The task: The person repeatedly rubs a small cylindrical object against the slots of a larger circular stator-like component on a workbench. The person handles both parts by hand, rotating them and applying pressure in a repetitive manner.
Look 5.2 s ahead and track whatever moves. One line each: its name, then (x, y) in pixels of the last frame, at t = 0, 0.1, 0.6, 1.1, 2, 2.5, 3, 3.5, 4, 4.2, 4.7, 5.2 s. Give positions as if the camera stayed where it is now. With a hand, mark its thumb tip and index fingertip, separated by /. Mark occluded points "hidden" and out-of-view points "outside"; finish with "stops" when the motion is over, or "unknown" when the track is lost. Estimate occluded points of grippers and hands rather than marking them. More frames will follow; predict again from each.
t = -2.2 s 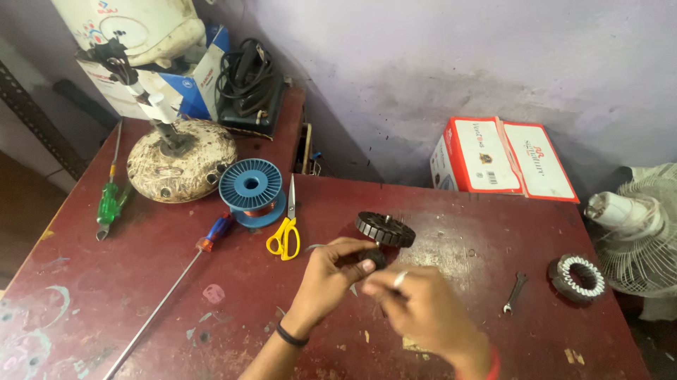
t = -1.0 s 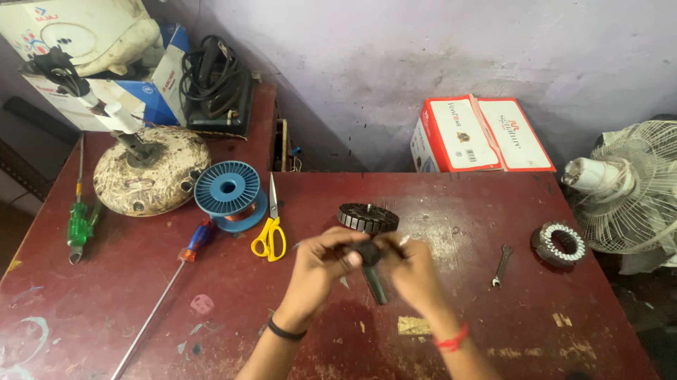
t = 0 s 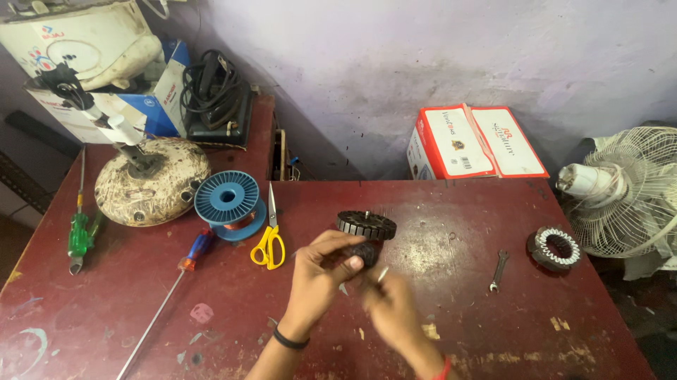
small dark ball of wound wire: (363, 254) (359, 258) (368, 260) (371, 260) (361, 250) (360, 278) (362, 271) (356, 253) (352, 270) (356, 264) (314, 244) (303, 248)
dark slotted stator with shaft: (366, 225) (366, 225) (366, 225) (366, 225) (366, 225) (366, 225) (366, 225) (366, 225) (366, 225) (366, 225) (366, 225) (348, 228)
left hand: (361, 264)/(362, 243) (356, 264)/(358, 244) (361, 267)/(367, 236) (367, 272)/(378, 241) (360, 260)/(360, 234) (357, 287)/(364, 262) (359, 279)/(364, 257) (353, 267)/(354, 243) (351, 278)/(356, 257) (355, 270)/(359, 247) (302, 245)/(311, 232) (290, 249)/(303, 233)
right hand: (359, 276)/(355, 278) (358, 295)/(351, 298) (379, 253)/(369, 255) (380, 250)/(373, 255) (364, 299)/(366, 296) (381, 274)/(378, 271) (380, 256)/(371, 251) (348, 280)/(348, 279) (368, 279)/(370, 272) (365, 266)/(359, 274) (322, 297)/(327, 271) (366, 244)/(366, 222)

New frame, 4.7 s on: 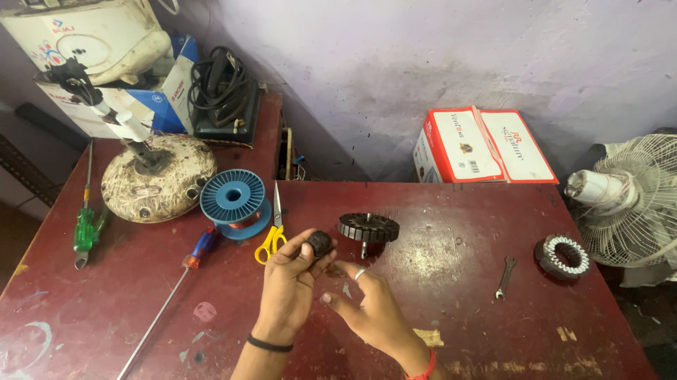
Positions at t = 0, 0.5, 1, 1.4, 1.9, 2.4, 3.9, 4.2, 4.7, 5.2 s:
small dark ball of wound wire: (318, 245) (308, 249) (322, 266) (368, 323) (367, 327) (339, 277) (333, 281) stops
dark slotted stator with shaft: (368, 227) (353, 230) stops
left hand: (307, 245)/(316, 233) (294, 249)/(308, 234) (314, 264)/(325, 254) (363, 317)/(373, 310) (364, 328)/(372, 312) (339, 279)/(337, 226) (334, 287)/(338, 230) (333, 290)/(335, 231) (334, 291)/(339, 233) (336, 291)/(342, 232)
right hand: (326, 299)/(331, 273) (370, 246)/(371, 224) (358, 247)/(357, 231) (373, 246)/(387, 229) (346, 266)/(341, 264) (363, 240)/(356, 233) (358, 246)/(365, 256) (349, 263)/(346, 264) (391, 223)/(385, 226) (401, 201)/(394, 221)

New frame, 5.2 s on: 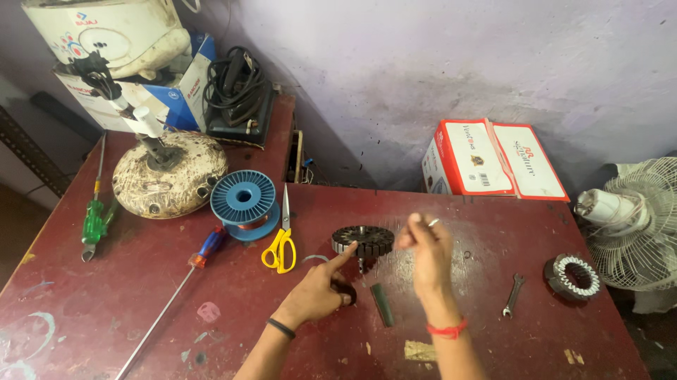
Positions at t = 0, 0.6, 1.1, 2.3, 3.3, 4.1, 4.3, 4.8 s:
right hand: (417, 213)/(409, 233) (358, 266)/(358, 266) (431, 240)/(418, 254) (383, 263)/(384, 271) (402, 239)/(391, 254) (512, 293)/(496, 311) (538, 289)/(530, 290) (364, 268)/(359, 264)

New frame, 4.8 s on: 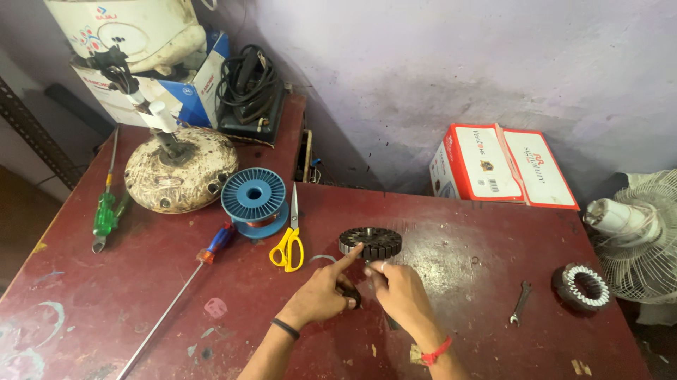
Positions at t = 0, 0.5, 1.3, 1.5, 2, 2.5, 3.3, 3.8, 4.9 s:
right hand: (371, 269)/(365, 265) (394, 299)/(385, 295) (375, 277)/(377, 277) (380, 273)/(377, 271) (383, 284)/(378, 281) (365, 283)/(361, 285) (484, 283)/(482, 287) (380, 264)/(388, 258) (375, 327)/(367, 329)

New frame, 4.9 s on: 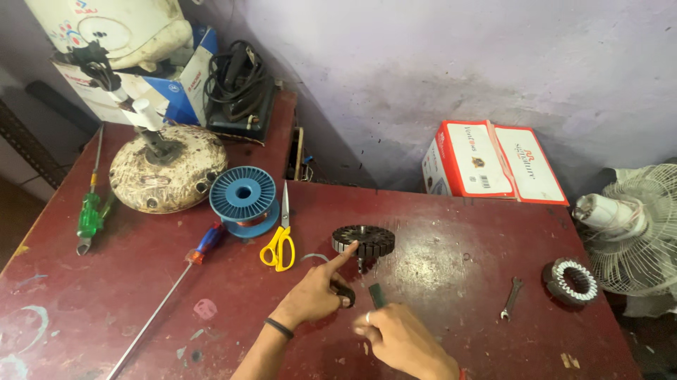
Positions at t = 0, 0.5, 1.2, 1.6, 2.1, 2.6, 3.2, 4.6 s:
small dark ball of wound wire: (346, 296) (347, 297) (346, 297) (345, 295) (346, 297) (345, 297) (343, 297) (328, 301)
left hand: (345, 303)/(356, 241) (345, 303)/(356, 241) (347, 303)/(358, 240) (343, 302)/(353, 239) (345, 302)/(356, 240) (344, 304)/(354, 241) (342, 302)/(355, 239) (328, 307)/(334, 243)
right hand: (369, 328)/(360, 331) (453, 320)/(444, 320) (385, 263)/(381, 265) (389, 280)/(386, 286) (373, 269)/(366, 274) (371, 265)/(368, 279) (354, 270)/(358, 272) (491, 324)/(489, 313)

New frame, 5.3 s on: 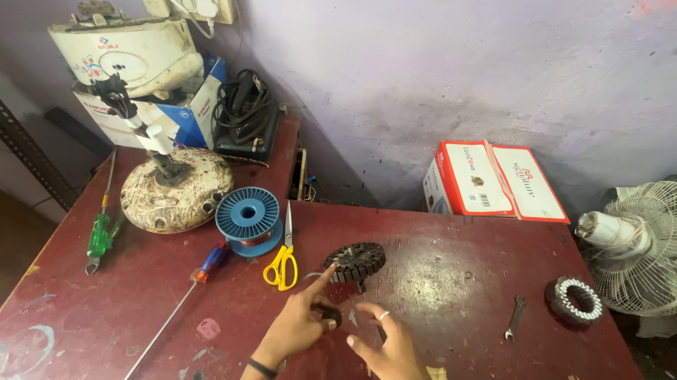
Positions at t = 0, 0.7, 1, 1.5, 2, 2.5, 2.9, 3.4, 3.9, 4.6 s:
small dark ball of wound wire: (331, 317) (368, 312) (359, 293) (357, 294) (337, 292) (339, 317) (342, 303) (338, 314) (344, 319) (324, 296)
left hand: (330, 326)/(332, 263) (364, 324)/(367, 298) (356, 307)/(358, 284) (353, 308)/(355, 284) (335, 303)/(334, 279) (335, 333)/(342, 305) (338, 316)/(342, 288) (332, 325)/(341, 302) (337, 328)/(346, 305) (320, 312)/(321, 288)
right hand: (349, 338)/(359, 305) (382, 285)/(375, 275) (377, 320)/(379, 316) (361, 334)/(356, 327) (331, 356)/(332, 356) (339, 354)/(340, 351) (345, 342)/(345, 339) (351, 326)/(349, 321) (363, 304)/(360, 300) (315, 361)/(320, 358)

